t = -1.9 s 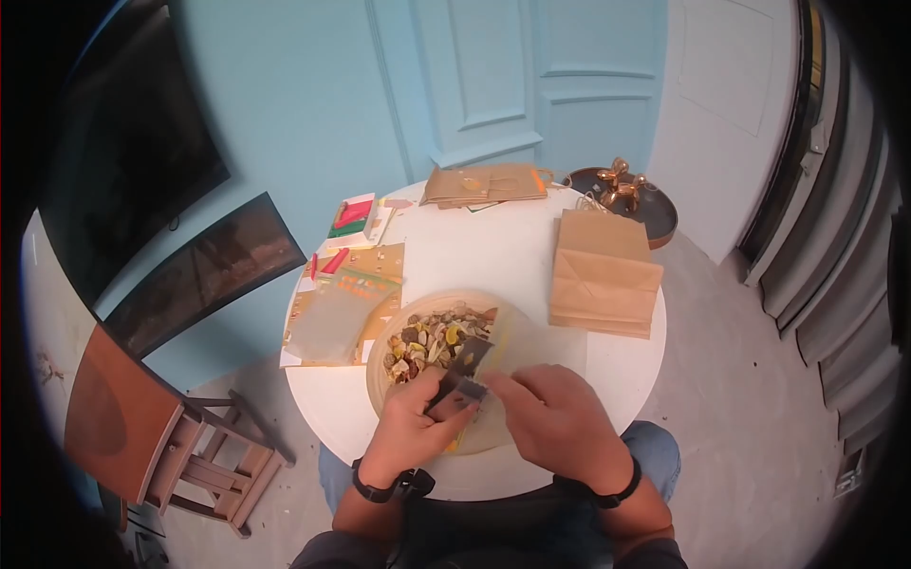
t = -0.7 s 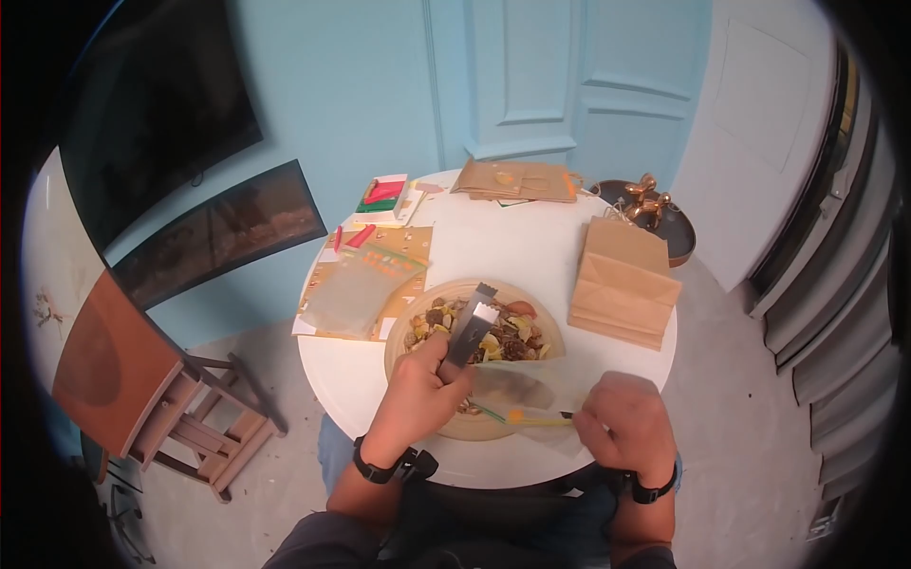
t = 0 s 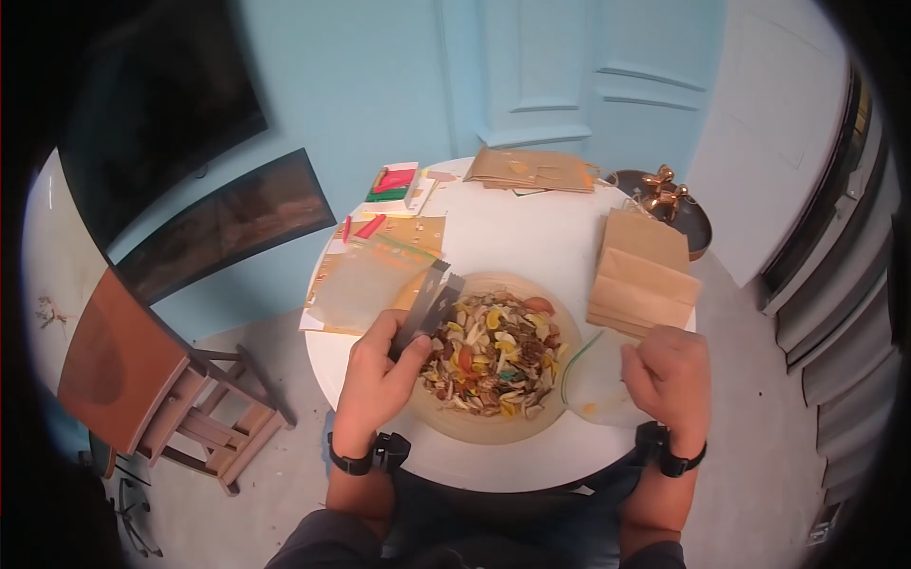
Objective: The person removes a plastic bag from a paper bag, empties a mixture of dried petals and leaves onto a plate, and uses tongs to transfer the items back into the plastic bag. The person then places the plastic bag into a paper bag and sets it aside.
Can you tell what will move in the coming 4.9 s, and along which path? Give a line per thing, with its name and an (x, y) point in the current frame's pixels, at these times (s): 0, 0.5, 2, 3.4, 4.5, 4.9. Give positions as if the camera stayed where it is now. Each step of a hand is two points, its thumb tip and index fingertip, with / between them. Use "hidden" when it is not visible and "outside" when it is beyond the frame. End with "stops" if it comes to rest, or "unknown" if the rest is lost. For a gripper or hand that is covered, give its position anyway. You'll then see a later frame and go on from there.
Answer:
metal tongs: (426, 312) (393, 331) (392, 344) (423, 384) stops
clear zip bag with green seal: (604, 378) (596, 386) (557, 390) (553, 398) (551, 400) (544, 400)
left hand: (424, 338)/(417, 328) (391, 351)/(383, 336) (381, 366)/(374, 353) (425, 395)/(419, 373) (413, 400)/(406, 370) (413, 398)/(409, 378)
right hand: (625, 351)/(649, 372) (621, 366)/(647, 382) (579, 372)/(610, 387) (569, 383)/(601, 396) (567, 383)/(599, 397) (563, 384)/(593, 398)

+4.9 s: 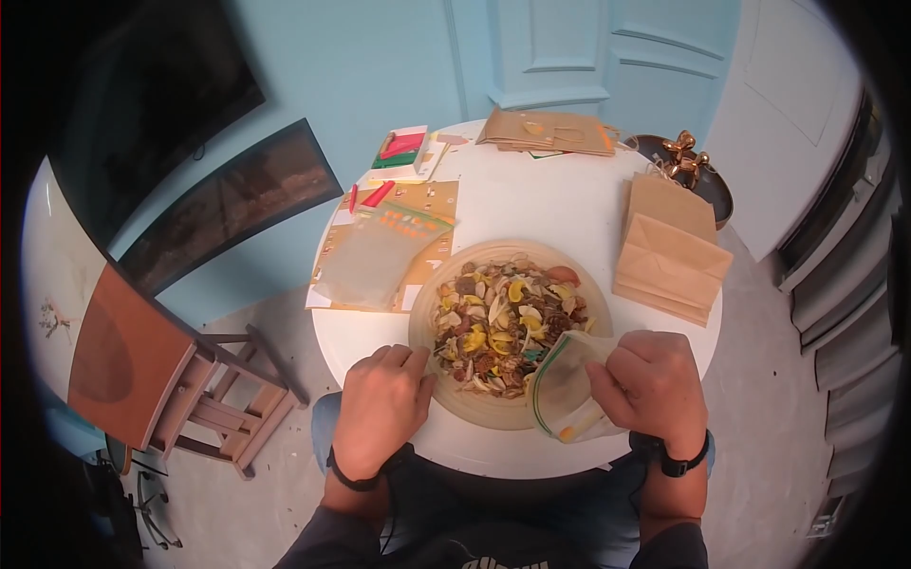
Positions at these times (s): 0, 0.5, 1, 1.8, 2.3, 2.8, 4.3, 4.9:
metal tongs: (437, 361) (449, 369) (491, 403) (456, 381) (472, 377) (458, 358) (439, 375) (432, 372)
left hand: (428, 381)/(423, 360) (440, 393)/(437, 367) (481, 423)/(480, 386) (444, 403)/(443, 374) (466, 401)/(462, 365) (452, 375)/(450, 353) (433, 397)/(428, 370) (422, 392)/(418, 366)

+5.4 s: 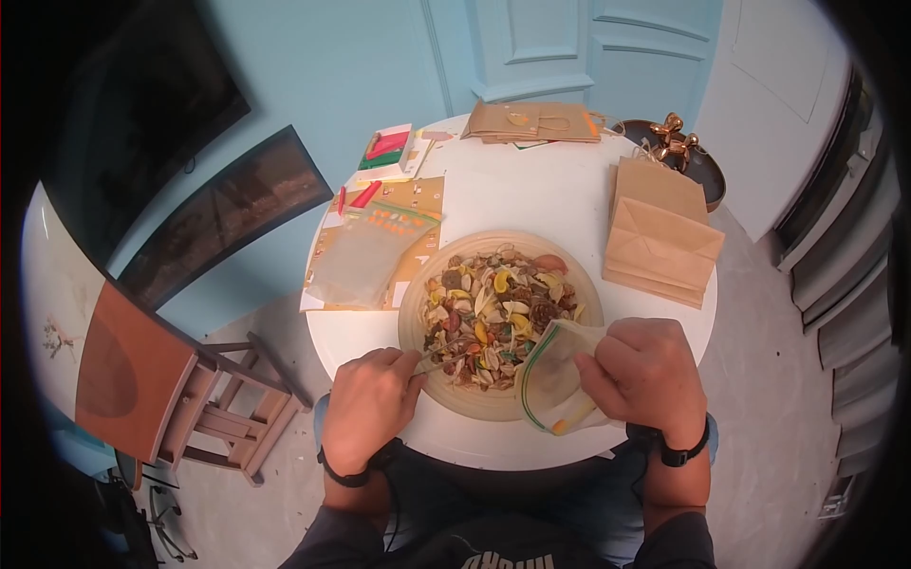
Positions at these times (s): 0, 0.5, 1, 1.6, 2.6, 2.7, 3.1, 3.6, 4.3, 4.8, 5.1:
metal tongs: (427, 364) (479, 379) (426, 384) (423, 377) (414, 337) (415, 334) (407, 338) (412, 339) (494, 396) (411, 334) (411, 331)
left hand: (419, 382)/(414, 362) (464, 406)/(461, 377) (415, 408)/(408, 381) (409, 397)/(401, 380) (409, 363)/(397, 339) (414, 360)/(402, 338) (408, 360)/(395, 341) (402, 355)/(397, 348) (483, 415)/(480, 393) (411, 352)/(398, 337) (406, 350)/(398, 340)

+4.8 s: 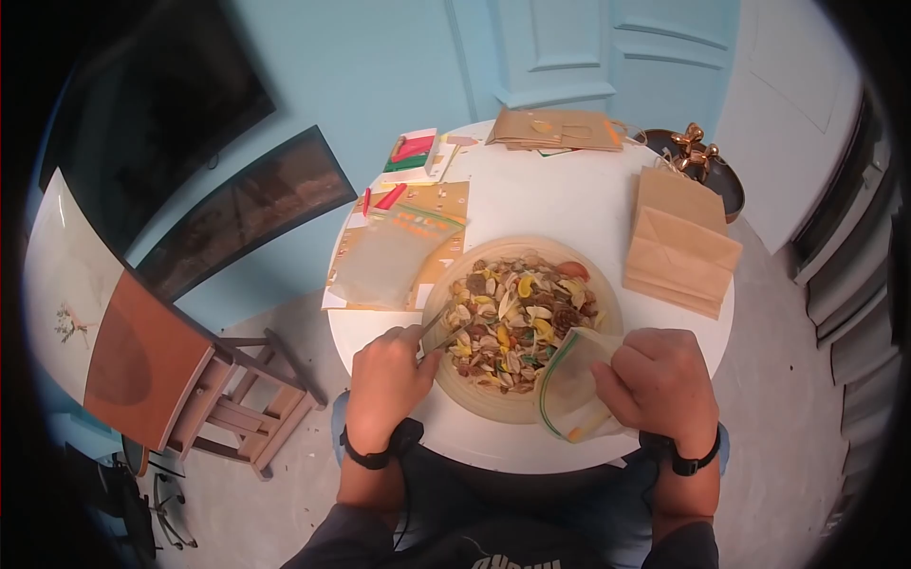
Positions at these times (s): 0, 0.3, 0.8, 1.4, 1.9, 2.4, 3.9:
metal tongs: (434, 336) (434, 332) (443, 335) (453, 333) (441, 316) (461, 346) (486, 361)
left hand: (434, 353)/(421, 338) (429, 351)/(421, 341) (430, 359)/(425, 352) (459, 348)/(445, 320) (447, 330)/(432, 323) (460, 369)/(453, 342) (486, 389)/(479, 360)

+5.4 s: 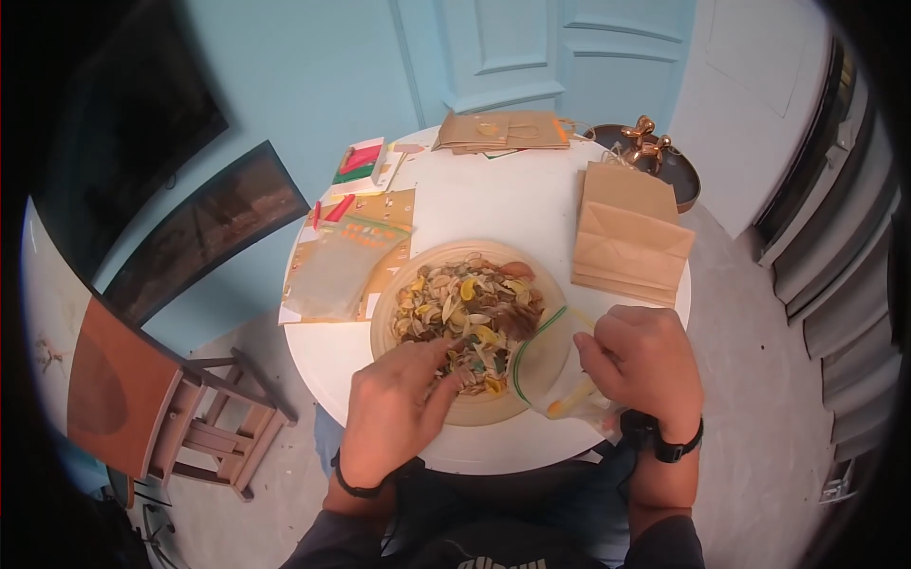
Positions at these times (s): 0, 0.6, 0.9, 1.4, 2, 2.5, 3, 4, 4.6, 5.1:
metal tongs: (453, 358) (429, 358) (443, 355) (449, 348) (448, 355) (447, 356) (486, 370) (427, 373) (458, 354) (425, 379)
clear zip bag with green seal: (561, 367) (570, 346) (565, 345) (556, 357) (550, 361) (548, 362) (542, 368) (551, 356) (535, 368) (551, 364)
left hand: (457, 380)/(447, 345) (437, 382)/(422, 351) (446, 376)/(440, 352) (434, 373)/(428, 356) (438, 376)/(432, 361) (434, 375)/(429, 365) (480, 397)/(478, 363) (408, 396)/(405, 380) (445, 389)/(438, 361) (429, 405)/(424, 372)
right hand: (581, 341)/(613, 354) (611, 315)/(639, 340) (603, 316)/(630, 340) (582, 329)/(613, 351) (573, 338)/(606, 356) (572, 339)/(607, 357) (560, 344)/(594, 359) (586, 326)/(618, 349) (551, 348)/(582, 360) (580, 334)/(613, 353)

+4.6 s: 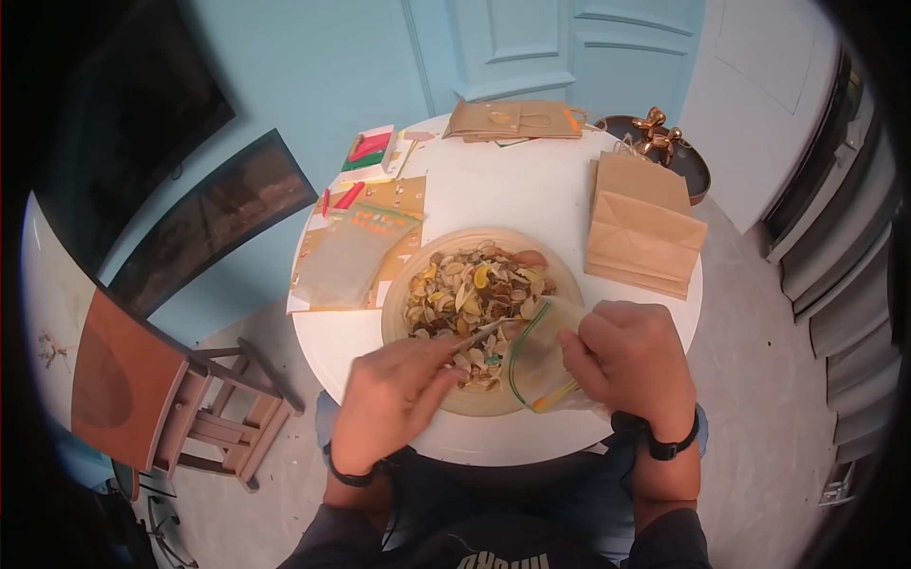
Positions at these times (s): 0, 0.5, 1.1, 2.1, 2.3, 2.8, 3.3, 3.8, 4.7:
metal tongs: (473, 343) (437, 369) (444, 362) (465, 363) (464, 362) (457, 347) (426, 370) (421, 364) (478, 370)
clear zip bag with green seal: (552, 358) (568, 354) hidden (571, 354) (569, 355) (562, 356) (570, 355) (560, 354) (559, 356)
left hand: (459, 379)/(452, 351) (441, 396)/(436, 361) (439, 385)/(432, 366) (459, 384)/(451, 364) (455, 382)/(449, 365) (446, 373)/(441, 349) (428, 393)/(424, 359) (415, 384)/(409, 368) (489, 386)/(482, 351)
right hand: (569, 338)/(599, 351) (598, 324)/(630, 343) unknown

